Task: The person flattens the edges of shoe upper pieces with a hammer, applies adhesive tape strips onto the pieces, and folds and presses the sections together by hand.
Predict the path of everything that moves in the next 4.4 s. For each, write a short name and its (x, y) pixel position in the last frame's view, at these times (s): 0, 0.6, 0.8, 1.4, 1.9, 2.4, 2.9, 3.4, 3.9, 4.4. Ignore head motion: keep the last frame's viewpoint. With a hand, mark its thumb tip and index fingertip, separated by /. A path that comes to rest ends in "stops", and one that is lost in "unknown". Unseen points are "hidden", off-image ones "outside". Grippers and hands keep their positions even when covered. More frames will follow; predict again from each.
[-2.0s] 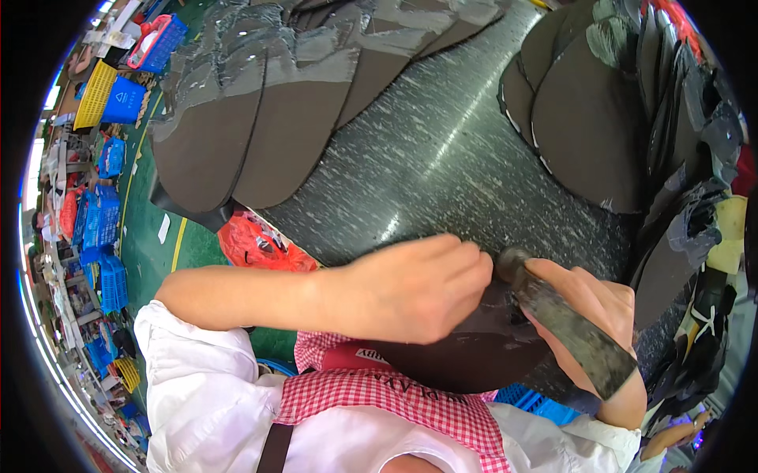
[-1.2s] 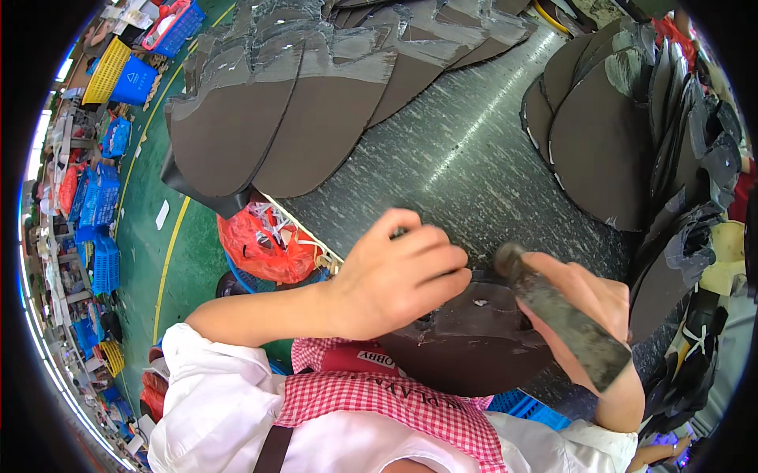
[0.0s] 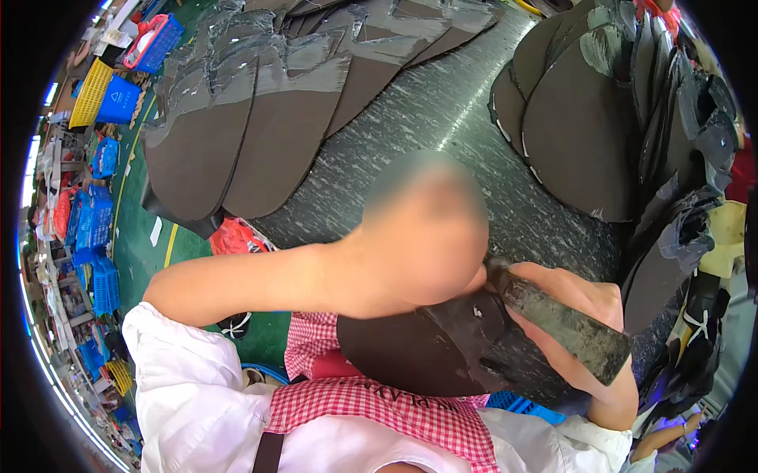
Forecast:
metal hammer: (559, 319) (558, 298) (561, 301) (539, 323) (679, 385) (587, 229) (277, 43) (300, 10) (533, 344) (552, 323)
dark brown shoe upper piece: (429, 337) (425, 339) (425, 339) (425, 349) (546, 368) hidden hidden hidden hidden hidden
dark brown shoe upper piece: (198, 144) (198, 144) (198, 144) (198, 144) (198, 144) (198, 144) (199, 162) (388, 391) (424, 360) (424, 355)
left hand: (441, 281)/(457, 270) (437, 285)/(453, 268) (453, 274)/(465, 261) (426, 303)/(438, 286) (516, 369)/(529, 361) (492, 140)/(508, 128) (242, 72)/(242, 68) (421, 310)/(428, 296) (440, 283)/(463, 272) (424, 285)/(441, 278)
right hand: (522, 318)/(521, 279) (516, 300)/(515, 262) (516, 297)/(516, 261) (507, 304)/(507, 270) (665, 390)/(672, 371) (634, 344)/(643, 323) (271, 63)/(274, 43) (278, 47)/(281, 19) (497, 350)/(499, 312) (506, 320)/(507, 286)

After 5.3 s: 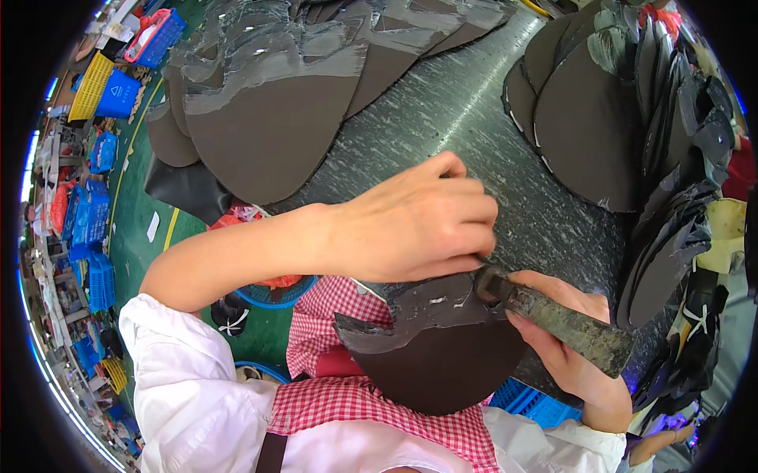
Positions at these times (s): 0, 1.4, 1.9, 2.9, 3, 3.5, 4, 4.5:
metal hammer: (554, 317) (550, 311) (535, 306) (577, 314) (563, 318) (577, 303) (559, 304) (558, 295)
dark brown shoe upper piece: (436, 345) (436, 347) (438, 348) (431, 322) (426, 320) (428, 332) (437, 333) (439, 328)
left hand: (470, 255)/(477, 244) (429, 292)/(450, 273) (422, 295)/(436, 274) (468, 266)/(494, 254) (457, 264)/(480, 249) (443, 272)/(459, 265) (440, 280)/(456, 268) (444, 274)/(462, 254)
right hand: (513, 319)/(515, 285) (514, 300)/(514, 263) (500, 298)/(500, 253) (541, 309)/(548, 269) (530, 315)/(535, 277) (528, 295)/(527, 258) (522, 290)/(520, 249) (516, 290)/(515, 252)

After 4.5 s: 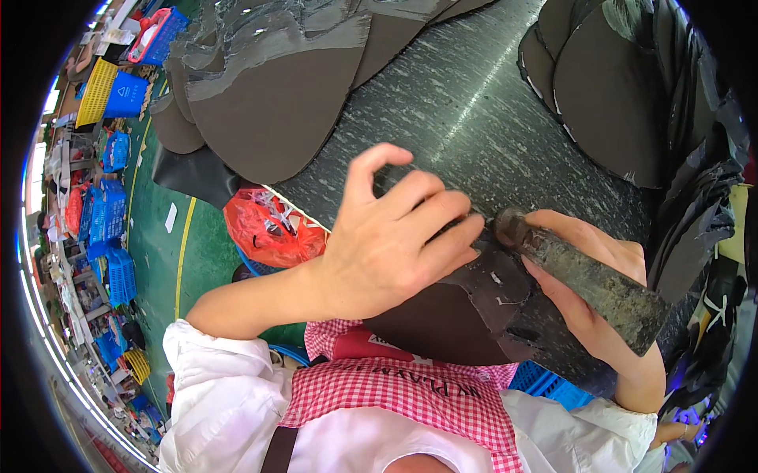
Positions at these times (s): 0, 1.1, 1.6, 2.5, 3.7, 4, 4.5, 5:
metal hammer: (583, 277) (703, 317) (686, 322) outside (570, 350) (573, 336) (573, 320) (568, 314)
dark brown shoe upper piece: (456, 310) (600, 347) hidden hidden hidden hidden hidden hidden
dark brown shoe upper piece: (272, 101) (272, 101) (272, 101) (439, 329) (444, 323) (449, 323) (456, 319) (461, 315)
left hand: (462, 252)/(480, 230) (568, 332)/(588, 320) (458, 41)/(465, 20) (429, 254)/(428, 244) (447, 276)/(476, 266) (442, 281)/(469, 266) (456, 282)/(472, 270) (440, 280)/(463, 262)
right hand: (538, 270)/(537, 228) (685, 328)/(691, 313) (671, 304)/(682, 278) outside (537, 336)/(543, 285) (539, 319)/(548, 265) (534, 317)/(541, 255) (533, 300)/(535, 243)

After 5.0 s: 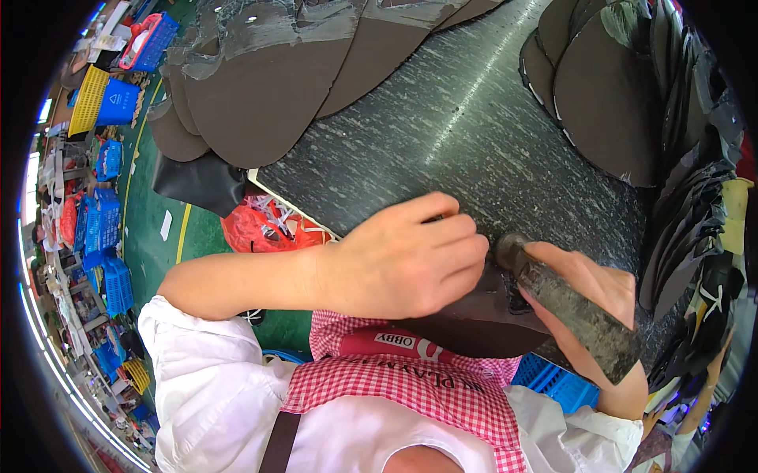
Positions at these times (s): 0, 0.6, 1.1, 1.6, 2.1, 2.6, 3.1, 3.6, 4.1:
metal hammer: (571, 307) (570, 309) (536, 312) (610, 278) (586, 277) (594, 262) (588, 253) (566, 265) (695, 383)
dark brown shoe upper piece: (468, 313) (471, 314) (465, 312) (463, 304) (468, 315) (477, 316) (477, 310) (466, 312) (633, 361)
left hand: (448, 281)/(469, 263) (427, 278)/(447, 258) (427, 280)/(440, 266) (474, 237)/(490, 224) (459, 254)/(477, 239) (466, 259)/(473, 249) (467, 259)/(479, 228) (450, 279)/(463, 259) (598, 343)/(621, 338)
right hand: (537, 297)/(538, 243) (528, 286)/(519, 240) (510, 291)/(498, 248) (564, 267)/(570, 230) (548, 266)/(543, 225) (548, 255)/(542, 217) (541, 254)/(536, 217) (531, 257)/(523, 216) (683, 366)/(700, 348)

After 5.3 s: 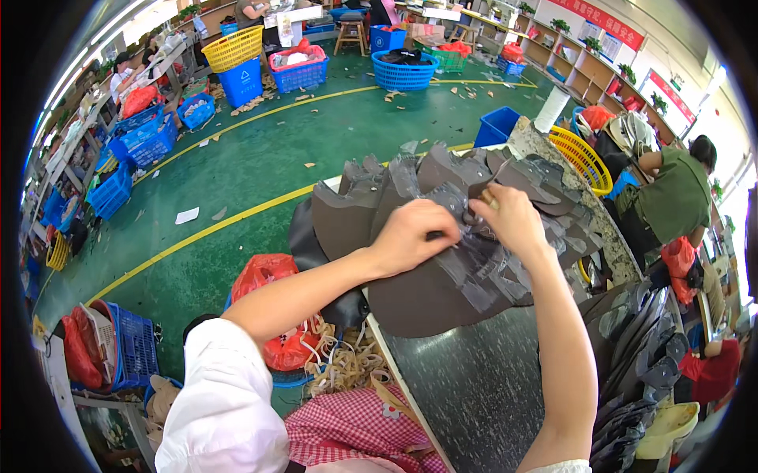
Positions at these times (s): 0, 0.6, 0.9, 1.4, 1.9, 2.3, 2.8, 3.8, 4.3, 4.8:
metal hammer: (483, 195) (470, 207) (542, 265) outside outside (512, 472) (512, 462) (515, 447) (499, 444) (519, 459)
dark brown shoe upper piece: (424, 284) (440, 396) outside (419, 460) (416, 448) (421, 453) (428, 452) (436, 449) (436, 452) (430, 441)
left hand: (452, 243)/(452, 237) (423, 338)/(423, 333) (456, 411)/(457, 405) (461, 434)/(484, 428) (447, 419)/(465, 419) (440, 420)/(459, 419) (438, 422)/(452, 418) (433, 419)/(453, 413) (420, 419)/(431, 415) (465, 410)/(481, 403)
right hand: (473, 203)/(482, 197) (458, 215)/(470, 210) (512, 281)/(524, 278) outside/(479, 454) (474, 472)/(485, 446) (481, 462)/(496, 439) (488, 453)/(500, 433) (486, 438)/(494, 417) (477, 435)/(484, 405) (486, 459)/(497, 438)

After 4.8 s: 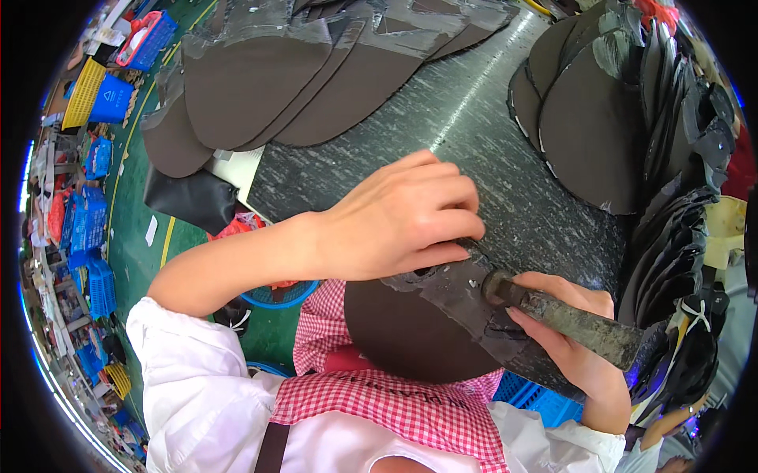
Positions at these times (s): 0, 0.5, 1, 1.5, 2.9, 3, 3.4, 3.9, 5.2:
metal hammer: (564, 317) (567, 285) (559, 284) (551, 280) (682, 426) (677, 404) (659, 345) (621, 214) (585, 369)
dark brown shoe upper piece: (429, 319) (432, 325) (434, 323) (437, 325) (659, 340) (652, 298) hidden hidden hidden
dark brown shoe upper piece: (249, 83) (249, 83) (249, 83) (249, 83) (249, 83) (249, 83) (249, 83) (409, 393) (454, 343)
left hand: (457, 257)/(473, 240) (438, 271)/(457, 256) (434, 270)/(451, 254) (431, 273)/(443, 245) (660, 315)/(672, 312) (673, 287)/(677, 278) outside (429, 343)/(462, 316) (468, 312)/(522, 298)
right hand: (516, 323)/(522, 288) (517, 279)/(522, 245) (514, 273)/(511, 232) (501, 291)/(496, 236) (686, 399)/(692, 388) (677, 391)/(685, 383) (646, 327)/(647, 300) (573, 205)/(591, 166) (546, 351)/(567, 327)

